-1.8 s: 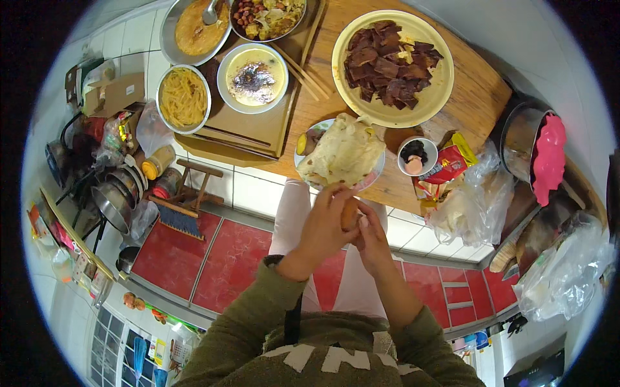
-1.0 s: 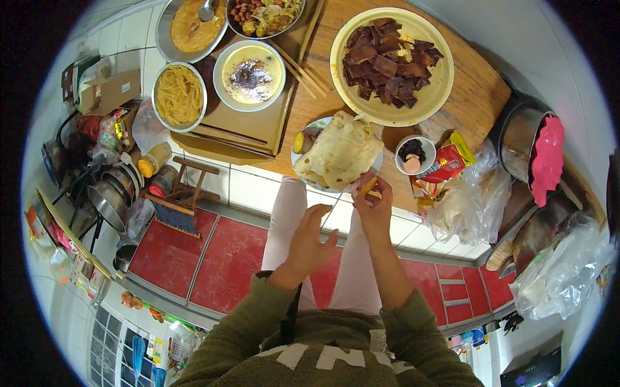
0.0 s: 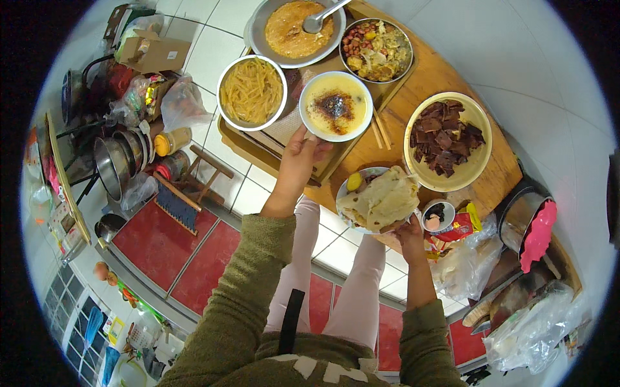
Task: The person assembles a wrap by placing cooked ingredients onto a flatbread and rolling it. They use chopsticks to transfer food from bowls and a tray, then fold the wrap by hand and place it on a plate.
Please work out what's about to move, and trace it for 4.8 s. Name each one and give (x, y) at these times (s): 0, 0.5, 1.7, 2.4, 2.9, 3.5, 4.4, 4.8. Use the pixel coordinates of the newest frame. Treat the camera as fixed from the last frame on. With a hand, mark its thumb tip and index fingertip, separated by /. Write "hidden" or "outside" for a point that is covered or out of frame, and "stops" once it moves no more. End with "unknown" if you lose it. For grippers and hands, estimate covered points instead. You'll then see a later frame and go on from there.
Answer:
patterned plate with flatbread: (378, 200) (377, 200) (376, 199) (376, 199) (376, 199) (376, 199) (372, 203) (336, 181)
white bowl of steamed egg: (335, 106) (335, 106) (335, 107) (328, 100) (324, 94) stops
orange-brown piece of food: (391, 226) (391, 226) (391, 226) (391, 226) (391, 226) (391, 226) (387, 232) (357, 210)
pair of dark chopsticks: (272, 151) (272, 151) (272, 151) (272, 151) (272, 151) (272, 151) (263, 144) (248, 141)
left hand: (314, 134)/(315, 120) (313, 133)/(316, 118) (311, 129)/(317, 118) (307, 121)/(313, 112) (301, 117)/(310, 106) (304, 118)/(307, 105) (297, 173)/(304, 164) (285, 172)/(291, 163)
right hand: (395, 225)/(402, 206) (397, 226)/(399, 207) (399, 69)/(400, 60) (408, 70)/(405, 60) (410, 68)/(409, 64) (399, 236)/(398, 231) (394, 228)/(394, 211) (371, 205)/(369, 187)

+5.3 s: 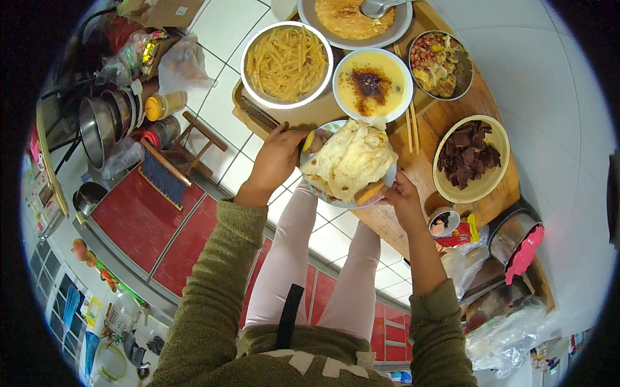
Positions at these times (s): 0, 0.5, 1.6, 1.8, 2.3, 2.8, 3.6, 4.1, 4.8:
patterned plate with flatbread: (349, 163) (345, 160) (332, 150) (333, 150) (335, 159) stops
orange-brown piece of food: (370, 193) (368, 190) (342, 184) stops
left hand: (295, 144)/(307, 132) (286, 138)/(297, 123) (286, 127)/(297, 111) (286, 129)/(296, 111) (261, 173)/(259, 154) (231, 275)/(226, 266) (238, 267)/(238, 265) (192, 249)/(197, 249) (173, 227)/(181, 225)
right hand: (383, 189)/(380, 169) (381, 185)/(380, 166) (353, 187)/(360, 168) (347, 190)/(357, 167) (362, 209)/(367, 197) (388, 320)/(391, 316) (441, 253)/(443, 247) (295, 171)/(313, 156) unknown

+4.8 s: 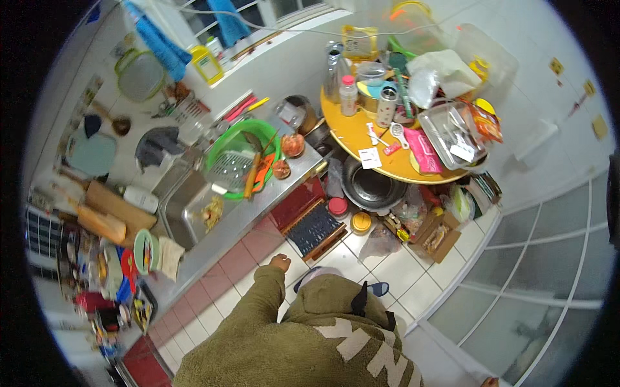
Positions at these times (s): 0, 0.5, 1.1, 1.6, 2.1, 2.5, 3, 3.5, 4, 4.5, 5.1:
frosted glass sliding door: (528, 290) (567, 306) (553, 313) (549, 320) (535, 344) (519, 369) (519, 369) (526, 370) (516, 381) outside outside
left hand: (290, 260)/(286, 257) (302, 243)/(299, 241) (341, 212)/(340, 210) (299, 251)/(298, 248) (357, 205)/(360, 203) (410, 233)/(409, 231) outside outside outside outside outside
right hand: (490, 376)/(489, 380) (503, 368)/(501, 374) (504, 365)/(499, 374) (493, 380)/outside outside outside (294, 376)/(290, 375) (259, 354)/(256, 350) (267, 363)/(265, 359) (259, 355)/(256, 351) (264, 355)/(261, 350)

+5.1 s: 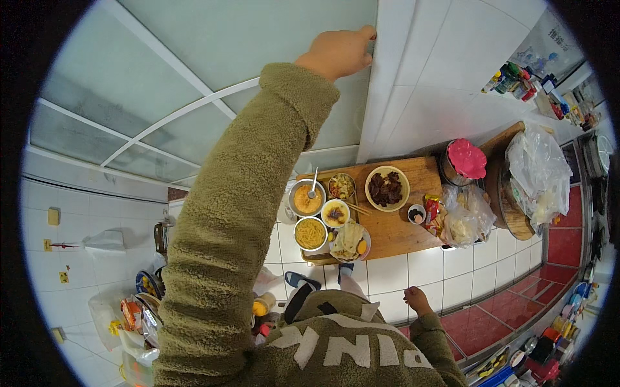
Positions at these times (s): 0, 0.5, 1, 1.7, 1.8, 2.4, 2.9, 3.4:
frosted glass sliding door: (213, 92) (226, 97) (216, 95) (216, 95) (216, 95) (154, 80) (128, 118) (61, 163)
left hand: (366, 56)/(369, 38) (350, 114)/(363, 85) (191, 275)/(187, 260) (179, 296)/(176, 291) (174, 291)/(171, 287) (151, 260)/(150, 261) (122, 240)/(123, 239) (109, 215)/(111, 213)
right hand: (404, 290)/(404, 294) (400, 290)/(400, 294) (376, 256)/(379, 259) (218, 205)/(221, 204) (206, 198)/(208, 197) (144, 190)/(144, 188) (142, 193)/(145, 188) (67, 136)/(70, 129)

